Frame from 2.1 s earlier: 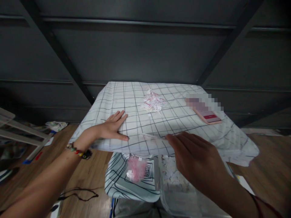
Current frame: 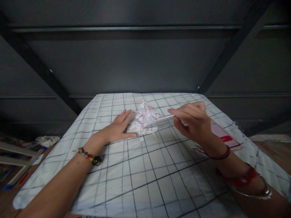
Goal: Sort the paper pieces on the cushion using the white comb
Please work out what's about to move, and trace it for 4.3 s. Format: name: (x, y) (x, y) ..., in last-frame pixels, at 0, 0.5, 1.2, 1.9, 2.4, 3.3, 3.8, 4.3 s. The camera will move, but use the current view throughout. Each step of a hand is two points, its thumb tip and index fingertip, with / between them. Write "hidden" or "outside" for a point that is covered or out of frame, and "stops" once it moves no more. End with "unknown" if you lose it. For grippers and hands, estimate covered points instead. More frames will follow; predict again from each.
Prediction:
white plastic comb: (160, 121) (163, 127) (170, 122) (173, 121) (171, 121) (168, 122) stops
right hand: (174, 117)/(166, 115) (178, 118)/(174, 120) (183, 113)/(182, 117) (185, 112)/(183, 116) (184, 113)/(182, 116) (181, 115)/(179, 117) stops

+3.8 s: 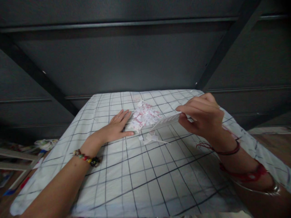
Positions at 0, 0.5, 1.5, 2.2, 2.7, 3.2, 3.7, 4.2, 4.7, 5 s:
white plastic comb: (166, 121) (167, 120) (163, 130) (165, 131) (173, 138) (194, 175) (216, 215) outside (186, 126) (154, 113)
small bunch of white paper pieces: (152, 139) (152, 139) (157, 146) (163, 153) (176, 174) (188, 196) hidden hidden hidden hidden
right hand: (180, 113)/(178, 115) (180, 112)/(179, 114) (178, 118)/(174, 121) (180, 120)/(179, 124) (193, 129)/(188, 133) (243, 180)/(231, 180) outside outside (223, 124)/(210, 126) (167, 104)/(162, 106)

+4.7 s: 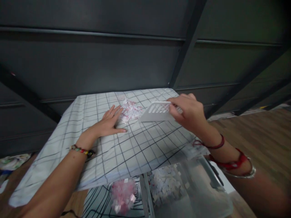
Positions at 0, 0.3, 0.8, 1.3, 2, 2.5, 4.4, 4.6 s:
white plastic comb: (157, 112) (137, 107) (142, 100) (150, 123) stops
left hand: (127, 131)/(123, 109) (123, 129)/(117, 109) unknown
right hand: (170, 105)/(166, 107) (143, 98)/(141, 100) (152, 97)/(148, 96) (161, 159)/(161, 161) (146, 204)/(140, 187) (148, 207)/(145, 202) unknown

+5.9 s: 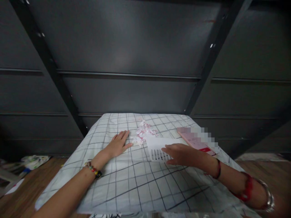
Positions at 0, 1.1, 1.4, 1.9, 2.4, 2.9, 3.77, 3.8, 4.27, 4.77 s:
white plastic comb: (161, 150) (158, 143) (160, 143) (165, 128) (158, 141) (154, 139) (165, 140) (166, 140) (167, 140) (164, 139)
left hand: (132, 144)/(129, 132) (132, 144)/(129, 133) (132, 144)/(129, 133) (132, 144)/(129, 133) (132, 145)/(130, 133) (133, 144)/(130, 133) (134, 145)/(132, 133) stops
right hand: (167, 161)/(164, 154) (175, 150)/(166, 147) (175, 148)/(170, 150) (178, 128)/(171, 129) (172, 143)/(166, 145) (171, 138)/(161, 138) (181, 135)/(171, 134) (181, 135)/(171, 134) stops

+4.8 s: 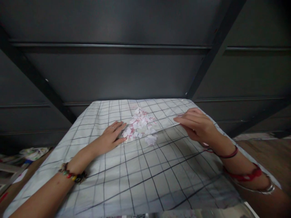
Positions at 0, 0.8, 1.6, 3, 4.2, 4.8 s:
white plastic comb: (161, 129) hidden (169, 134) (169, 135) (174, 144) (190, 164)
left hand: (126, 138)/(127, 125) (130, 140)/(134, 127) (129, 141)/(135, 129) (129, 142)/(135, 131) (130, 147)/(137, 132) (129, 165)/(139, 135)

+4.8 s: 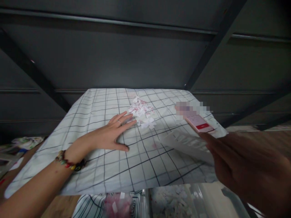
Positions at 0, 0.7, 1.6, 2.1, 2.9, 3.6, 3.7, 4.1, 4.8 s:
white plastic comb: (186, 145) (136, 209) (154, 114) (161, 119) (164, 122) (165, 121) (166, 121) (165, 123) (164, 131)
small cluster of white paper squares: hidden hidden (147, 124) (147, 129) (149, 135) (149, 137) (149, 137) (149, 135) (149, 142)
left hand: (127, 150)/(137, 121) (106, 161)/(113, 126) (128, 136)/(127, 107) (129, 138)/(129, 110) stops
right hand: (218, 151)/(198, 141) outside/(153, 199) (172, 105)/(160, 106) (176, 111)/(169, 112) (177, 112)/(171, 113) (179, 113)/(172, 114) (179, 113)/(172, 114) (180, 114)/(172, 115) (178, 119)/(171, 120)

